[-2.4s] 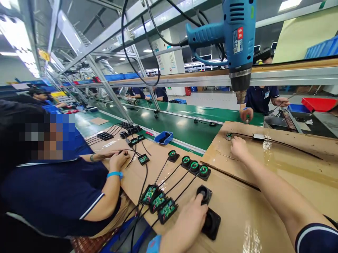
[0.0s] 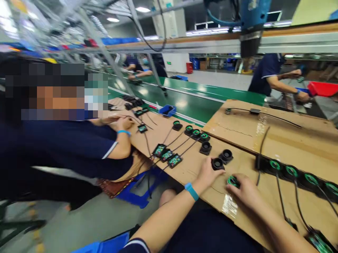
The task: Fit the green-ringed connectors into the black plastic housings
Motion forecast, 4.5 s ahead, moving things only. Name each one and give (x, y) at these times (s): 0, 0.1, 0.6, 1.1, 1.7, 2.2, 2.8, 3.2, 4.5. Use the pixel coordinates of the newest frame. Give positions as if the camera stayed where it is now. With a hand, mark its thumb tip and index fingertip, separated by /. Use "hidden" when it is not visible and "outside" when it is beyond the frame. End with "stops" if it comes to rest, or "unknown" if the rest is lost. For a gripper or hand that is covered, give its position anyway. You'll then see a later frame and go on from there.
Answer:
black plastic housing: (217, 164) (218, 166) (217, 165) (218, 167) (217, 171) (215, 171) (220, 175) (229, 171) (222, 181)
green-ringed connector with cable and box: (233, 182) (234, 181) (233, 181) (233, 180) (222, 170) (220, 169) (222, 173) (235, 171) (223, 179)
left hand: (225, 173)/(215, 160) (223, 171)/(216, 157) (219, 170)/(216, 160) (221, 172)/(219, 162) (219, 174)/(220, 162) (218, 175)/(221, 164) (223, 181)/(224, 167) (216, 181)/(214, 158) (223, 187)/(226, 181)
right hand: (229, 186)/(230, 181) (229, 185)/(231, 177) (230, 186)/(231, 177) (230, 184)/(232, 177) (221, 172)/(222, 163) (220, 173)/(222, 165) (219, 178)/(222, 169) (226, 179)/(229, 169) (267, 182)/(256, 175)

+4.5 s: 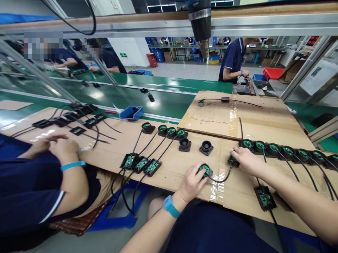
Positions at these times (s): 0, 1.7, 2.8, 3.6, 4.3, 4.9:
black plastic housing: (204, 172) hidden (231, 146) stops
black plastic housing: (206, 148) (209, 146) (191, 162) (192, 163) (192, 163) (189, 167)
green-ringed connector with cable and box: (204, 169) hidden (231, 143) stops
green-ringed connector with cable and box: (201, 103) hidden (203, 171) (202, 170) (201, 170) (190, 163)
left hand: (206, 177)/(208, 171) (212, 152)/(208, 141) (194, 167)/(189, 154) (200, 170)/(188, 153) (195, 168)/(190, 156) (191, 169)/(189, 157)

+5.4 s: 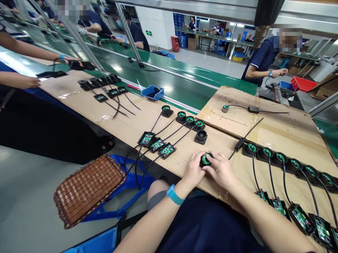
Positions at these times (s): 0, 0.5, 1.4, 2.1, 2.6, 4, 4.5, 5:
black plastic housing: (204, 161) (206, 154) (208, 154) (211, 157) (220, 150) (248, 147) stops
green-ringed connector with cable and box: (206, 160) (210, 152) (211, 152) (211, 154) (222, 147) hidden (245, 147) (247, 146)
row of assembled connector units: (295, 164) (295, 164) (295, 164) (295, 164) (295, 164) (301, 169) (300, 168) (296, 167)
left hand: (204, 166)/(207, 152) (210, 171)/(197, 147) (196, 161)/(195, 149) (210, 165)/(211, 154) (219, 152)/(219, 147) (247, 153)/(252, 145) (247, 151)/(250, 143) (314, 228)/(335, 218)
right hand: (206, 165)/(205, 157) (207, 156)/(208, 150) (207, 157)/(207, 153) (245, 147)/(243, 148) (254, 211)/(249, 202) outside (326, 241)/(335, 238) outside

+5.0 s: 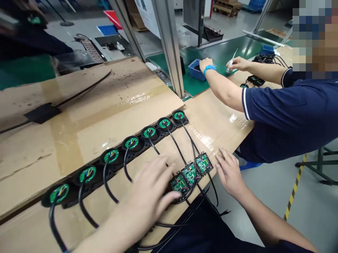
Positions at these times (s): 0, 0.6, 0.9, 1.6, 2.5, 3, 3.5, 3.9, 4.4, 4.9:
green-ringed connector with cable and box: (88, 174) (88, 174) (88, 174) (88, 174) (88, 174) (88, 174) (88, 174) (93, 170) stops
left hand: (177, 191)/(178, 164) (199, 178)/(202, 156) (198, 179)/(200, 158) (212, 160)/(209, 158) (209, 178)/(207, 157) (197, 190)/(197, 164) unknown
right hand: (218, 166)/(213, 155) (198, 151)/(197, 137) (207, 169)/(206, 151) (223, 164)/(220, 160) (215, 172)/(212, 159) (212, 169)/(213, 152) (198, 189)/(200, 165) (193, 194)/(181, 168) (194, 184)/(188, 163) (211, 154)/(206, 139)

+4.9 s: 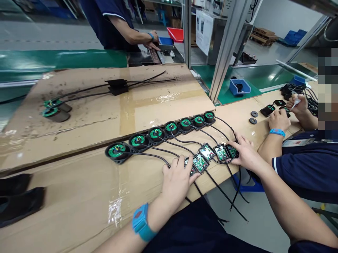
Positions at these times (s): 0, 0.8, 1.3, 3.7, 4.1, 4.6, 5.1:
black plastic housing: (138, 145) (139, 143) (150, 140) hidden hidden hidden hidden
black plastic housing: (118, 153) (121, 151) (136, 142) hidden hidden hidden hidden
black plastic housing: (21, 206) (21, 206) (21, 206) (25, 220) (26, 222) (34, 216) (50, 210)
green-ringed connector with cable and box: (138, 141) (141, 141) (151, 138) hidden hidden hidden hidden
green-ringed connector with cable and box: (117, 150) (124, 151) hidden hidden hidden hidden hidden
green-ringed connector with cable and box: (50, 112) (50, 112) (50, 112) (50, 112) (48, 107) (63, 109) (79, 199)
row of assembled connector units: (185, 124) (185, 124) (192, 122) (116, 164) stops
left hand: (196, 172)/(191, 156) (130, 152)/(122, 134) (146, 147)/(146, 131) unknown
right hand: (228, 158)/(227, 144) (183, 135)/(182, 119) (192, 126)/(186, 119) outside (47, 121)/(32, 103) (49, 119)/(53, 108) (61, 220)/(65, 206)

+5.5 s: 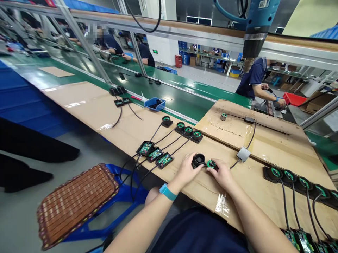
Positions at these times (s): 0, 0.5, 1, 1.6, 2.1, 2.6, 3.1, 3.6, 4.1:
black plastic housing: (199, 160) (197, 160) (197, 163) (199, 162) (200, 159) (200, 156) (201, 153) (207, 135) (204, 140)
green-ringed connector with cable and box: (211, 164) (211, 159) (199, 160) (195, 162) (198, 159) (201, 155) (205, 151) (211, 131) (206, 137)
left hand: (200, 165)/(198, 153) (199, 164)/(198, 154) (198, 165)/(199, 155) (205, 175)/(200, 153) (195, 164)/(189, 148) (194, 160)/(188, 149) (192, 163)/(190, 151) (205, 165)/(203, 167) (179, 180)/(184, 163)
right hand: (209, 168)/(210, 160) (208, 163)/(211, 154) (199, 164)/(200, 156) (198, 166)/(200, 159) unknown

